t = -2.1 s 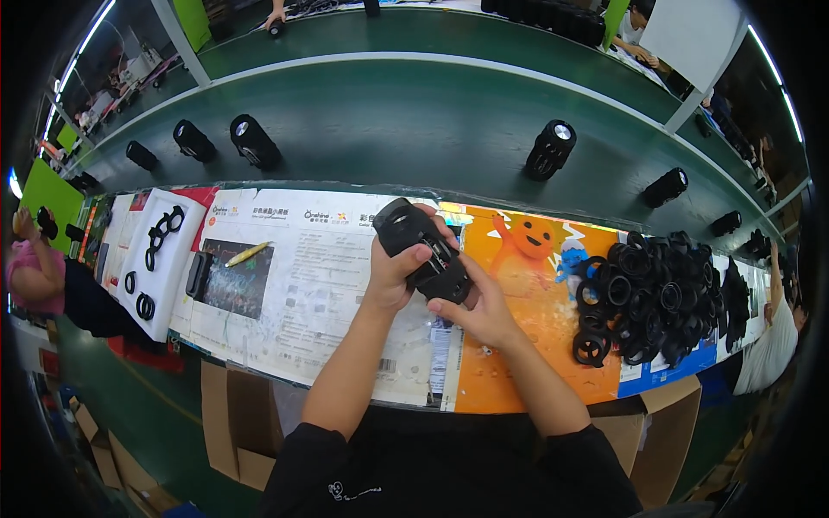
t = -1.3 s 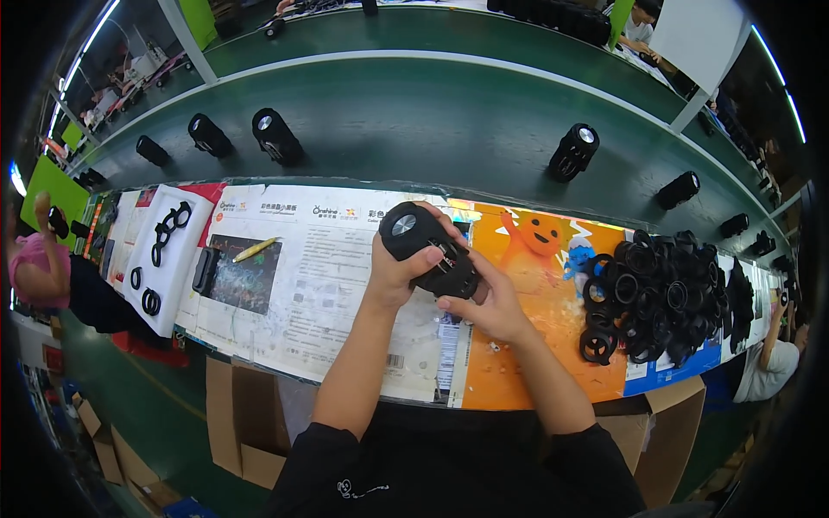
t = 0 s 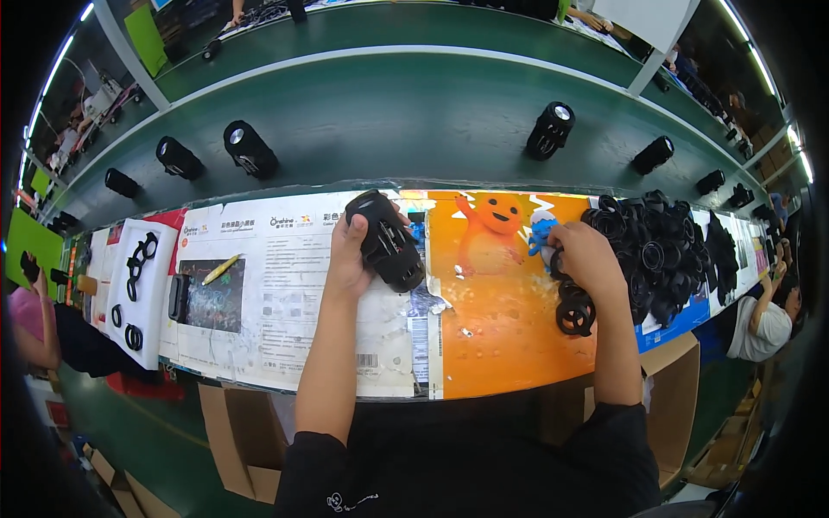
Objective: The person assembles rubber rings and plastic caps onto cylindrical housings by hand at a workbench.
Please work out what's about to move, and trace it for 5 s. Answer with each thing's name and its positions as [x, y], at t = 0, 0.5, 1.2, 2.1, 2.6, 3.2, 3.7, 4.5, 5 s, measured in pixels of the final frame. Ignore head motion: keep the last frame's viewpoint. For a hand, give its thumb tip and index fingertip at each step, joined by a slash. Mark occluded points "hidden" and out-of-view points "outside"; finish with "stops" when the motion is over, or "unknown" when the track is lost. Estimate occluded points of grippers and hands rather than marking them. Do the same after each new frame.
black cylindrical speaker housing: [386, 241] [385, 239] [388, 243] [400, 252] [409, 247] [417, 240] [416, 253] [401, 283] [358, 282]
black plastic ring cap: [558, 263] [461, 236] [451, 236] [426, 223] [422, 232] [423, 237] [420, 257] hidden hidden
left hand: [353, 218]/[386, 201] [381, 217]/[391, 199] [408, 228]/[403, 200] [449, 259]/[432, 212] [446, 261]/[431, 214] [445, 274]/[430, 215] [457, 289]/[432, 233] [463, 266]/[447, 225] [334, 201]/[399, 201]
right hand: [566, 253]/[558, 243] [481, 239]/[477, 227] [466, 242]/[463, 235] [450, 228]/[441, 221] [451, 246]/[414, 234] [464, 252]/[409, 250] [375, 222]/[403, 242] [405, 217]/[409, 219] [442, 227]/[422, 228]

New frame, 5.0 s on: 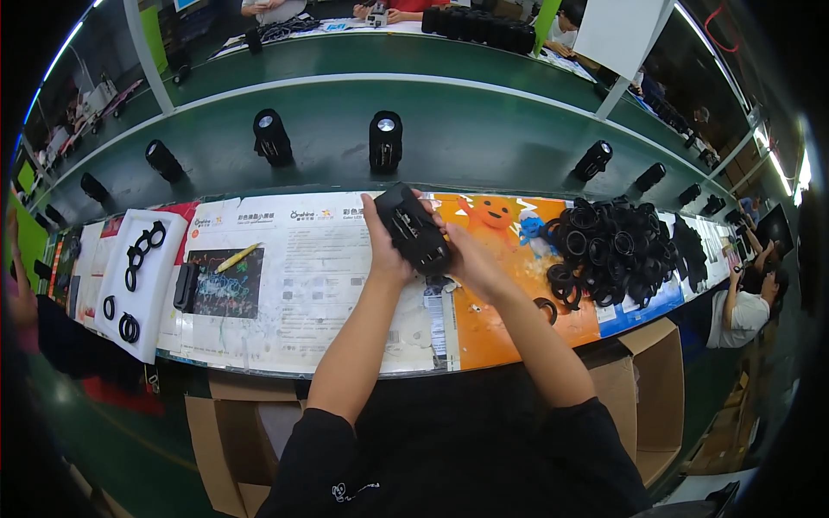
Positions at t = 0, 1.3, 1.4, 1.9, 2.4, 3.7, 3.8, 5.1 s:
black cylindrical speaker housing: [413, 232] [503, 148] [578, 143] stops
black cylindrical speaker housing: [385, 141] [385, 141] [385, 141] [455, 140] [454, 213] [434, 216] [436, 217] [446, 213]
left hand: [361, 194]/[418, 195] [488, 274]/[491, 252] [521, 307]/[527, 283] [512, 301]/[516, 292] [432, 214]/[433, 198] [428, 232]/[426, 194] [433, 233]/[429, 195] [428, 211]/[428, 201]
right hand: [450, 220]/[430, 223] [483, 144]/[491, 115] [455, 140]/[464, 109] [426, 150]/[450, 121] [445, 241]/[466, 195] [436, 283]/[436, 236] [438, 283]/[436, 237] [550, 233]/[547, 226]

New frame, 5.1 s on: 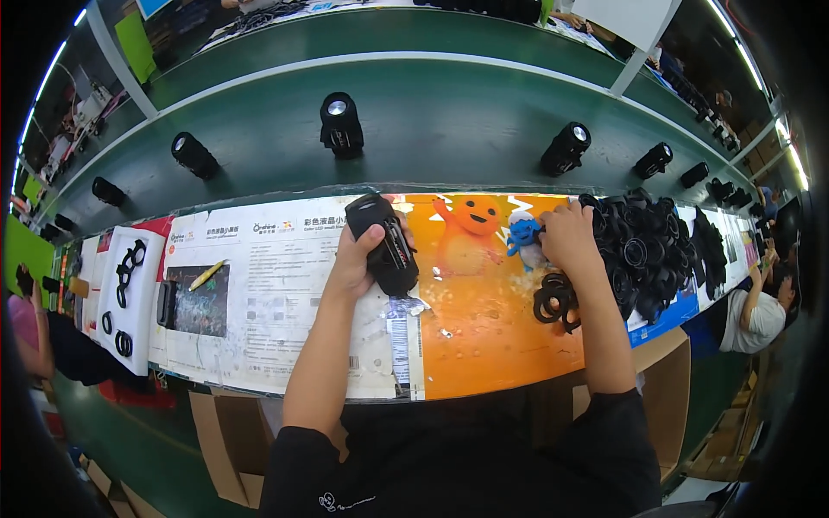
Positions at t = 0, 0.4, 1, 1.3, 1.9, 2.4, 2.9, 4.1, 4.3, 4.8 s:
black cylindrical speaker housing: [382, 245] [378, 251] [382, 253] [386, 253] [402, 260] [396, 258] [396, 256] [425, 266] [430, 272] [437, 276]
black plastic ring cap: hidden [473, 228] [458, 267] [459, 264] [414, 219] [407, 230] [408, 237] hidden hidden hidden
left hand: [380, 227]/[389, 208] [369, 226]/[384, 205] [385, 230]/[390, 205] [395, 233]/[398, 210] [434, 257]/[418, 221] [427, 254]/[415, 219] [427, 257]/[412, 219] [461, 296]/[441, 248] [462, 296]/[443, 252] [436, 304]/[417, 233]
right hand: [545, 233]/[542, 224] [478, 229]/[477, 214] [480, 274]/[462, 260] [467, 275]/[464, 267] [424, 212]/[425, 218] [427, 242]/[408, 227] [439, 249]/[400, 234] [404, 231]/[407, 247] [408, 230]/[410, 244] [427, 202]/[421, 209]

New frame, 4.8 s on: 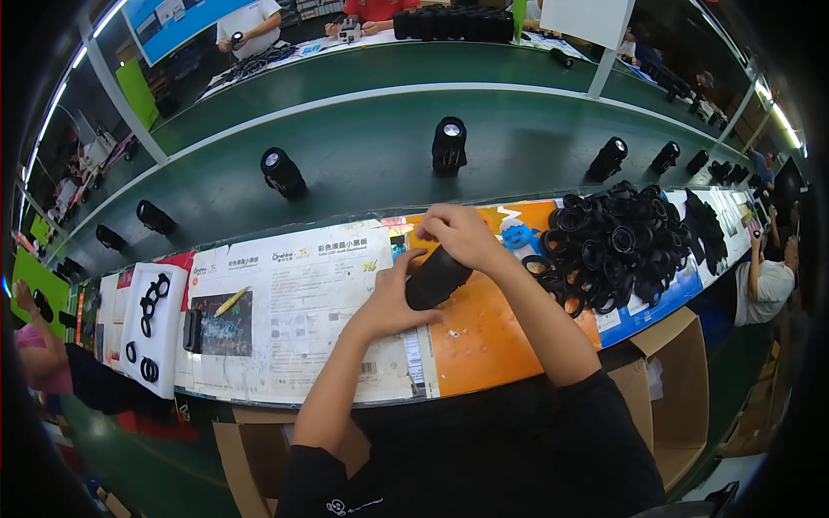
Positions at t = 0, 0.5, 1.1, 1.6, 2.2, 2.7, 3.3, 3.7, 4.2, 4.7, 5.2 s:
black cylindrical speaker housing: [438, 276] [379, 157] [453, 140] stops
black cylindrical speaker housing: [448, 146] [456, 148] [443, 201] [388, 252] [389, 261] [394, 266] [396, 261] [400, 259] [402, 260] [429, 261] [430, 260]
black plastic ring cap: hidden hidden hidden hidden hidden hidden hidden hidden [458, 260] [439, 225] [430, 237]
left hand: [443, 308]/[421, 248] [390, 191]/[364, 163] [430, 198]/[413, 169] [377, 236]/[383, 216] [388, 257]/[390, 225] [398, 265]/[398, 232] [393, 252]/[395, 233] [407, 247]/[404, 232] [398, 240]/[404, 229] [443, 263]/[427, 232] [452, 269]/[434, 235]
right hand: [427, 219]/[423, 227] [447, 154]/[468, 116] [435, 203]/[455, 151] [404, 295]/[406, 247] [410, 309]/[410, 253] [413, 311]/[413, 257] [437, 295]/[436, 265] [525, 261]/[524, 246] [461, 275]/[459, 265] [452, 223]/[447, 225] [453, 247]/[447, 238]

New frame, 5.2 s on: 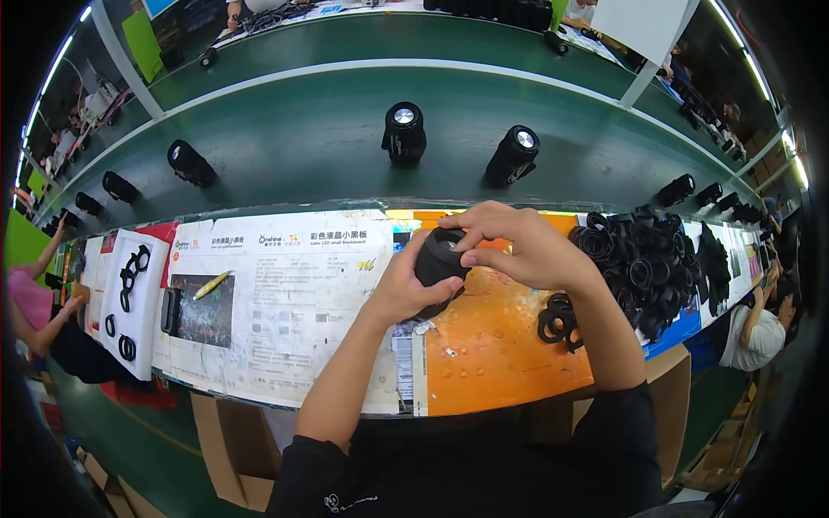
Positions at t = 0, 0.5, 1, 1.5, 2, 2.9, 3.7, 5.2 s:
black cylindrical speaker housing: [438, 269] [439, 267] [441, 268] [457, 270] [449, 279] [424, 204] [455, 121] [455, 121]
black cylindrical speaker housing: [404, 133] [404, 133] [404, 133] [404, 133] [404, 133] [477, 130] [464, 170] [395, 250]
left hand: [462, 284]/[445, 238] [463, 283]/[444, 233] [466, 293]/[452, 240] [479, 319]/[466, 271] [481, 325]/[469, 276] [425, 248]/[399, 209] [427, 163]/[416, 132] [379, 257]/[399, 215]
right hand: [468, 262]/[462, 250] [471, 264]/[456, 254] [471, 277]/[434, 267] [425, 249]/[424, 265] [433, 261]/[431, 266] [472, 142]/[485, 114] [458, 183]/[491, 138] [411, 319]/[418, 265]

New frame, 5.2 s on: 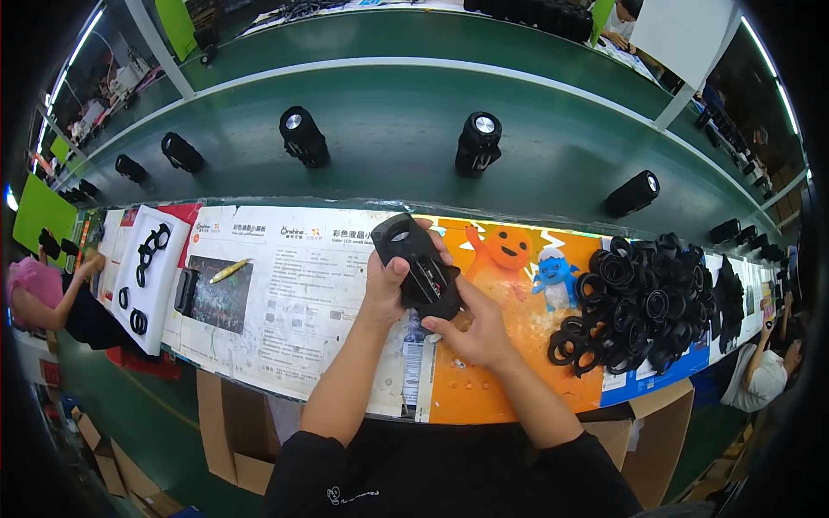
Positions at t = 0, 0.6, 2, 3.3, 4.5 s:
black cylindrical speaker housing: [417, 268] [431, 273] [443, 274] [463, 288] [479, 302]
black plastic ring cap: hidden hidden [502, 270] [470, 260] hidden
left hand: [400, 265]/[425, 223] [424, 270]/[441, 235] [430, 248]/[449, 231] [481, 287]/[475, 249] [502, 324]/[492, 266]
right hand: [425, 327]/[438, 273] [433, 323]/[450, 277] [517, 289]/[517, 274] [497, 273]/[458, 254] [465, 256]/[466, 269]

